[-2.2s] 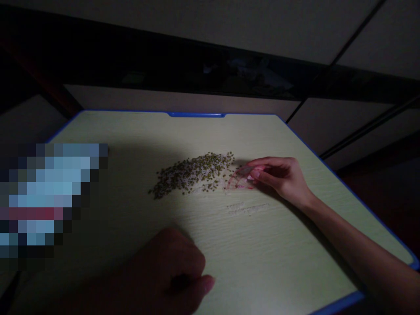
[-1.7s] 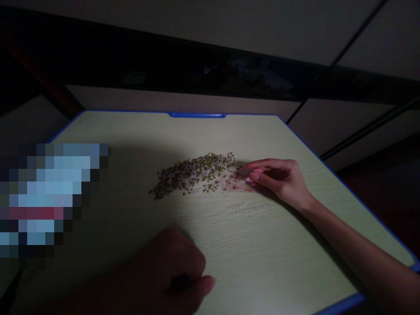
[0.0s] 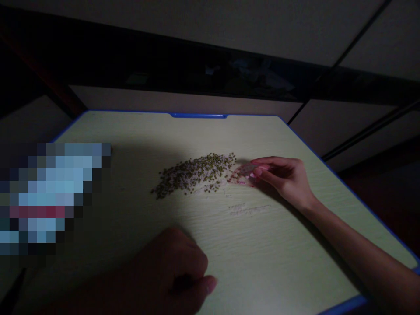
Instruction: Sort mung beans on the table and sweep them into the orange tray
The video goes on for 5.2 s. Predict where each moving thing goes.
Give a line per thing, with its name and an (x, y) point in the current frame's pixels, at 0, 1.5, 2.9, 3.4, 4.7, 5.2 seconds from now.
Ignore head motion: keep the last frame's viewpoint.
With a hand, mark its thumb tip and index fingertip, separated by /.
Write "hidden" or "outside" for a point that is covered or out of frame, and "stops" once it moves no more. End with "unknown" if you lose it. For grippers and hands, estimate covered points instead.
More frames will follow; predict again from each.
clear pink plastic protractor: (245, 175) (238, 178) (238, 167) (229, 169) (235, 176) (233, 180)
right hand: (252, 172)/(248, 166) (245, 173)/(239, 168) (245, 165)/(244, 158) (237, 169)/(235, 159) (243, 174)/(239, 165) (241, 176)/(237, 166)

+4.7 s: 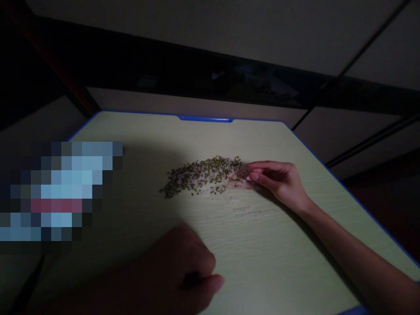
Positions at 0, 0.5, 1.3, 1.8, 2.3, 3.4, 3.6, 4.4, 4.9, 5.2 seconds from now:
clear pink plastic protractor: (241, 179) (239, 182) (238, 183) (240, 175) (238, 179) (239, 173) (239, 175) (231, 173) (234, 176) (238, 182)
right hand: (248, 177)/(245, 168) (246, 179)/(243, 169) (246, 179)/(241, 172) (247, 176)/(247, 166) (246, 178)/(244, 168) (247, 175)/(245, 166) (247, 175)/(244, 167) (239, 173)/(234, 164) (242, 174)/(235, 168) (246, 177)/(239, 171)

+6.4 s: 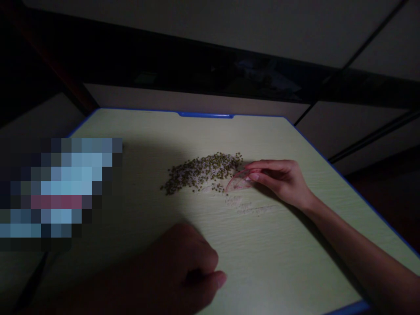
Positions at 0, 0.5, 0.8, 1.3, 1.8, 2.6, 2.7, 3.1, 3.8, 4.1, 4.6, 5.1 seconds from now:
clear pink plastic protractor: (240, 181) (242, 186) (242, 187) (242, 182) (239, 175) (236, 173) (237, 176) (238, 182) (230, 189) (229, 190) (241, 178) (239, 178)
left hand: (220, 267)/(187, 288) (220, 269)/(186, 292) (222, 273)/(188, 296) (221, 273)/(187, 298) (220, 267)/(188, 295) (221, 271)/(188, 301) (221, 268)/(188, 297) (219, 267)/(188, 287) (222, 270)/(189, 295) stops
right hand: (248, 177)/(242, 168) (251, 179)/(246, 171) (251, 182)/(246, 173) (251, 177)/(243, 169) (248, 173)/(243, 165) (246, 173)/(241, 164) (246, 174)/(241, 165) (246, 177)/(240, 170) (241, 185)/(234, 175) (239, 187)/(231, 177) (248, 175)/(244, 168) (247, 175)/(242, 168)

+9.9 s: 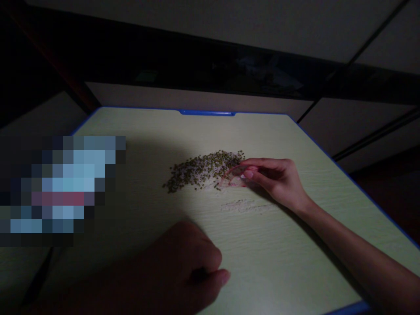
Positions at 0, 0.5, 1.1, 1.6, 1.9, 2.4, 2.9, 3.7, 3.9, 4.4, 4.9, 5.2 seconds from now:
clear pink plastic protractor: (234, 178) (232, 185) (228, 182) (226, 195) (228, 198) (223, 186) (227, 207) (231, 188) (233, 173) (230, 171) (228, 172) (219, 177)
small pile of white rice grains: (246, 206) (246, 206) (246, 206) (246, 206) (243, 210) (243, 211) (242, 216) (247, 220) stops
left hand: (224, 268)/(192, 295) (218, 266)/(192, 286) (225, 265)/(193, 289) (219, 265)/(193, 285) (220, 267)/(191, 289) (223, 267)/(191, 286) (223, 266)/(192, 290) (223, 269)/(191, 297) (224, 271)/(192, 300) (222, 267)/(192, 291) (216, 272)/(190, 286) (216, 273)/(190, 285)
right hand: (243, 174)/(237, 165) (241, 180)/(234, 172) (238, 178)/(231, 168) (236, 189)/(226, 179) (238, 192)/(228, 182) (236, 185)/(226, 174) (234, 198)/(221, 193) (242, 183)/(235, 173) (244, 173)/(240, 163) (242, 171)/(235, 162) (239, 172)/(231, 163) (229, 174)/(221, 166)

